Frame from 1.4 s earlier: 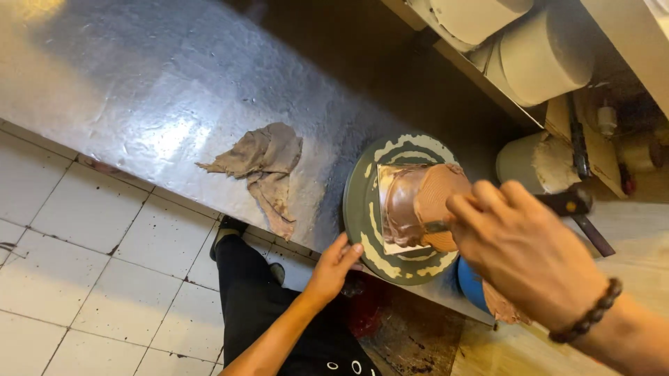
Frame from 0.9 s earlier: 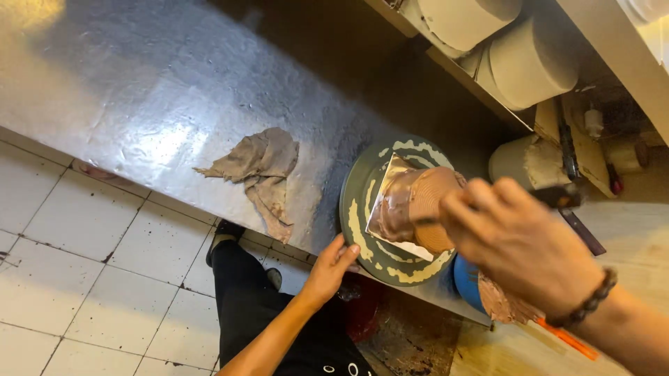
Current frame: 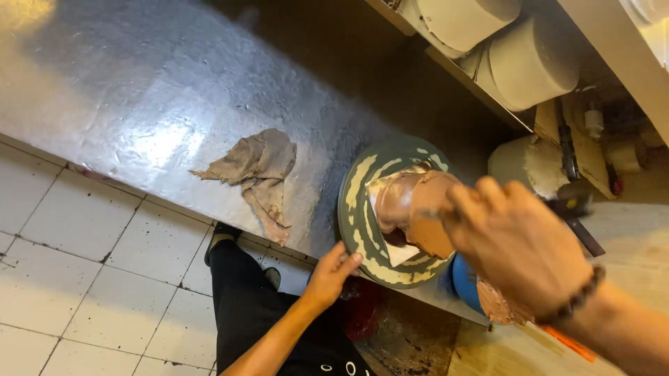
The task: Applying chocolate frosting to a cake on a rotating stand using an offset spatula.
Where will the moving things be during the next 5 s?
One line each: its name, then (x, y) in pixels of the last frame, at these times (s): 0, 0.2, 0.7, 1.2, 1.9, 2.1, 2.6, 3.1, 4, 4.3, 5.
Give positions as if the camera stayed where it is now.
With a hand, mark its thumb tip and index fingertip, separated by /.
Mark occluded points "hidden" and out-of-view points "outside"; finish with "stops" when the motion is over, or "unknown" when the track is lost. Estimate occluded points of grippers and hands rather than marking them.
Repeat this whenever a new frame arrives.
offset spatula with black handle: (491, 211) (481, 204) (582, 300) outside (508, 268) (495, 228) (489, 221) (487, 234) (495, 207) (500, 219) (496, 219)
chocolate frosted cake on foil board: (417, 211) (412, 211) (407, 216) (403, 217) (424, 215) (421, 210) (420, 213) stops
left hand: (359, 256)/(364, 243) (350, 249)/(355, 236) (337, 261)/(340, 258) (336, 257)/(338, 245) (349, 251)/(351, 233) (351, 249)/(353, 233) (355, 256)/(359, 240) (353, 248)/(350, 231) (362, 274)/(368, 269) (368, 281)/(373, 280) (359, 259)/(365, 250)
right hand: (474, 193)/(467, 175) (479, 198)/(472, 183) (547, 300)/(538, 287) outside (606, 342)/(594, 314) (589, 284)/(572, 251) (480, 210)/(461, 188) (474, 226)/(475, 212) (482, 225)/(459, 202) (489, 230)/(463, 202) (471, 209)/(466, 189)

